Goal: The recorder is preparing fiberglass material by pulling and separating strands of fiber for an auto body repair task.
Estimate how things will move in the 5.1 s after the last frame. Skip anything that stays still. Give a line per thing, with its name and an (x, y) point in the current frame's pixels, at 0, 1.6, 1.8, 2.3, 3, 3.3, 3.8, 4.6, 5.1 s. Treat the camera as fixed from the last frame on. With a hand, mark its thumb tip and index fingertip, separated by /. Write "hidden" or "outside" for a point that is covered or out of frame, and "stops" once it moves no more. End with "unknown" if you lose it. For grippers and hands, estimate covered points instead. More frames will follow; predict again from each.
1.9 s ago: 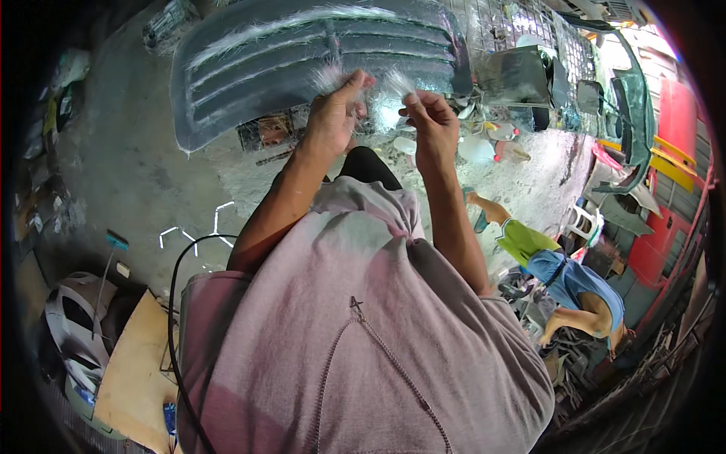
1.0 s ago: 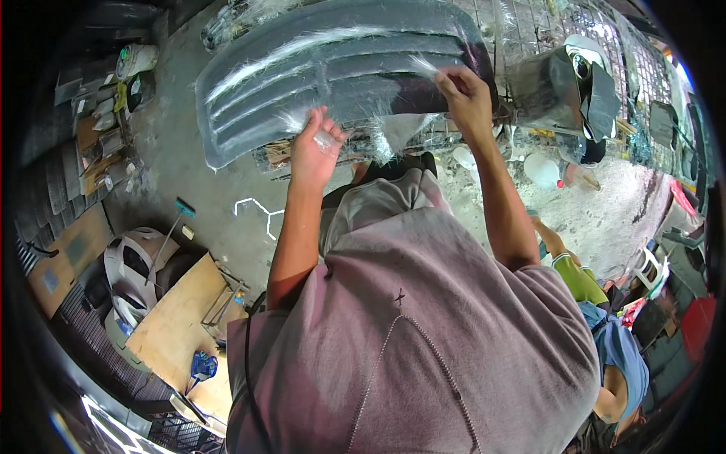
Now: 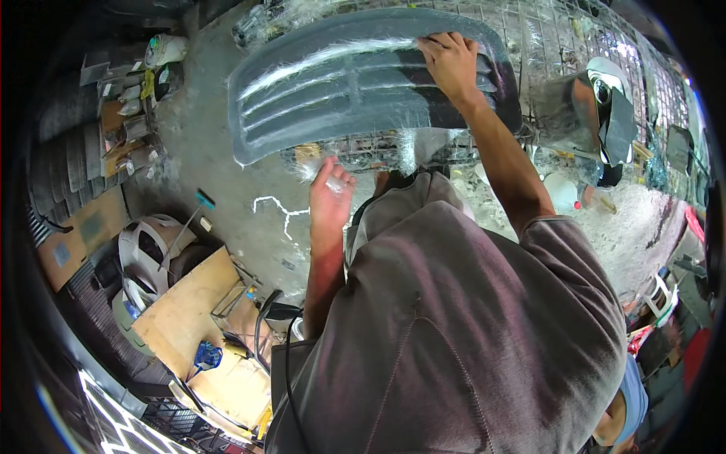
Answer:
bundle of white fiberglass strands: (321, 176) (348, 126) (342, 126) (343, 148) (376, 133) (383, 136) (384, 104) (370, 101) (317, 161)
small fiberglass tuft: hidden hidden hidden hidden hidden hidden (427, 107) (454, 68) (440, 46)
left hand: (327, 161)/(333, 159) (349, 121)/(378, 116) (342, 114)/(359, 116) (331, 113)/(336, 126) (358, 109)/(381, 126) (377, 100)/(378, 113) (418, 113)/(417, 101) (399, 102)/(387, 90) (334, 148)/(327, 142)
right hand: (425, 48)/(422, 40) (370, 149)/(368, 137) (361, 160)/(362, 143) (348, 155)/(351, 153) (390, 149)/(392, 153) (390, 150)/(392, 147) (439, 127)/(442, 125) (467, 78)/(462, 83) (452, 50)/(453, 42)

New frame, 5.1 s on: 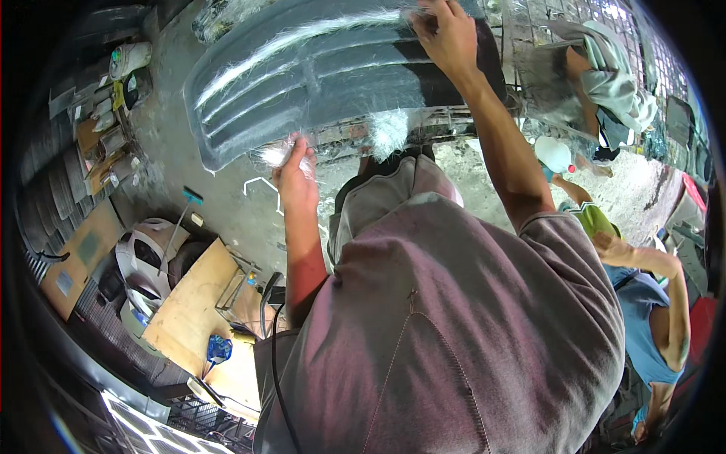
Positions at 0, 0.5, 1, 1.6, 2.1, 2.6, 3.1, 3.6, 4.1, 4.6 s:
bundle of white fiberglass strands: (286, 158) (292, 159) (298, 165) (301, 112) (318, 111) (320, 125) (286, 108) (309, 109) (322, 136) (286, 126)
small fiberglass tuft: hidden hidden hidden hidden (375, 97) (367, 110) (361, 122) (360, 124) stops
left hand: (301, 142)/(293, 135) (307, 147)/(302, 140) (312, 151)/(308, 143) (327, 106)/(335, 96) (304, 108)/(343, 85) (301, 94)/(315, 105) (259, 77)/(271, 86) (319, 103)/(358, 99) (299, 98)/(309, 112) (261, 87)/(275, 98)
right hand: (420, 19)/(420, 10) (411, 23)/(404, 15) (386, 25)/(386, 18) (344, 120)/(350, 93) (384, 119)/(375, 117) (342, 131)/(347, 144) (378, 140)/(371, 149) (334, 140)/(343, 137) (340, 140)/(348, 147) (368, 149)/(369, 153)

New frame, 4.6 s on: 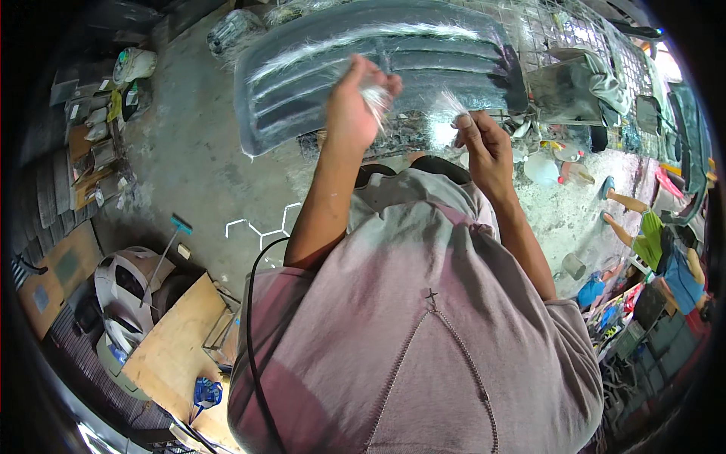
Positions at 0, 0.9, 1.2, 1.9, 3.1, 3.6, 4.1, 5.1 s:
bundle of white fiberglass strands: (372, 100) (420, 92) (369, 141) (364, 171) (377, 169) (374, 177) (373, 172) (381, 174)
small fiberglass tuft: (451, 104) (463, 86) (479, 45) (466, 34) hidden hidden hidden hidden
left hand: (354, 58)/(368, 71) (449, 95)/(444, 94) (373, 118)/(376, 121) (363, 152)/(364, 152) (378, 149)/(378, 151) (373, 156)/(373, 157) (373, 151)/(374, 154) (368, 152)/(377, 154)
right hand: (463, 119)/(455, 128) (481, 98)/(477, 93) (491, 51)/(490, 45) (476, 42)/(475, 31) (488, 44)/(484, 39) (489, 46)/(487, 35) (488, 44)/(492, 34) (532, 49)/(528, 38)

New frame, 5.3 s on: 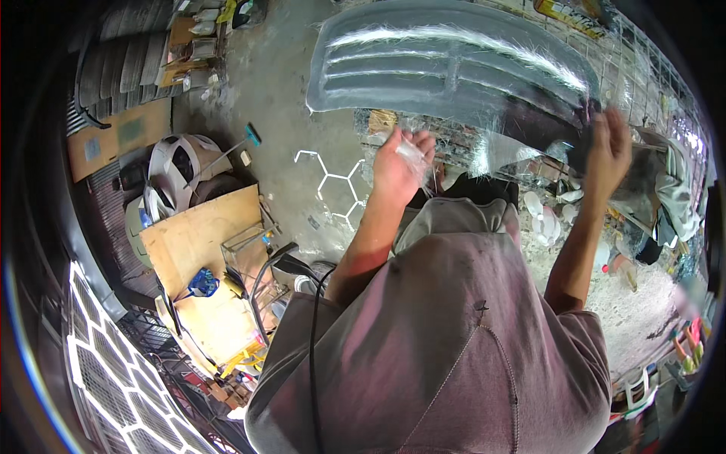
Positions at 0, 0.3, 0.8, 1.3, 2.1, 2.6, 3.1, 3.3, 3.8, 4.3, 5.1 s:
bundle of white fiberglass strands: (410, 153) (442, 124) (445, 123) (378, 85) (327, 95) (306, 116) (307, 121) (312, 125) (312, 123) (315, 127) (310, 106)
small fiberglass tuft: hidden hidden hidden (472, 117) (329, 68) (369, 45) (370, 57) hidden hidden hidden hidden
left hand: (397, 127)/(409, 135) (416, 93)/(446, 108) (421, 96)/(443, 102) (355, 60)/(364, 64) (333, 99)/(341, 91) (312, 114)/(318, 113) (310, 115)/(316, 114) (314, 118)/(321, 119) (318, 117)/(325, 117) (320, 123)/(328, 123) (307, 107)/(318, 105)
right hand: (601, 116)/(611, 107) (463, 132)/(453, 125) (456, 135)/(453, 147) (485, 130)/(476, 141) (332, 81)/(333, 90) (371, 57)/(377, 60) (378, 59)/(381, 54) (374, 60)/(379, 52) (367, 59)/(364, 50) (358, 58)/(352, 52) (311, 108)/(321, 95)

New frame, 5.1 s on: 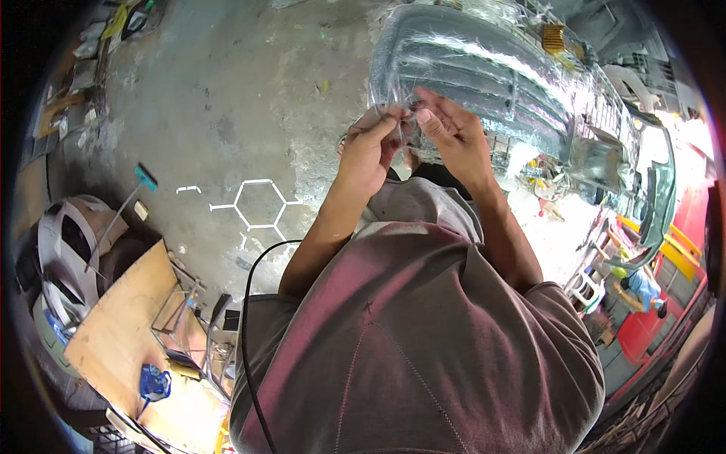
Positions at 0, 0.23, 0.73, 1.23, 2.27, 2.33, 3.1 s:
bundle of white fiberglass strands: (395, 111) (408, 119) (413, 117) (380, 107) (436, 139) (434, 141) (319, 173)
small fiberglass tuft: hidden hidden hidden (472, 100) hidden hidden (431, 72)
left hand: (386, 112)/(397, 111) (412, 118)/(426, 118) (403, 88)/(419, 105) (359, 81)/(375, 86) (420, 101)/(429, 115) (412, 102)/(418, 110) (301, 146)/(311, 155)
right hand: (419, 116)/(420, 100) (431, 113)/(426, 93) (429, 128)/(426, 125) (484, 115)/(476, 117) (447, 143)/(440, 147) (449, 147)/(442, 149) (449, 80)/(449, 77)

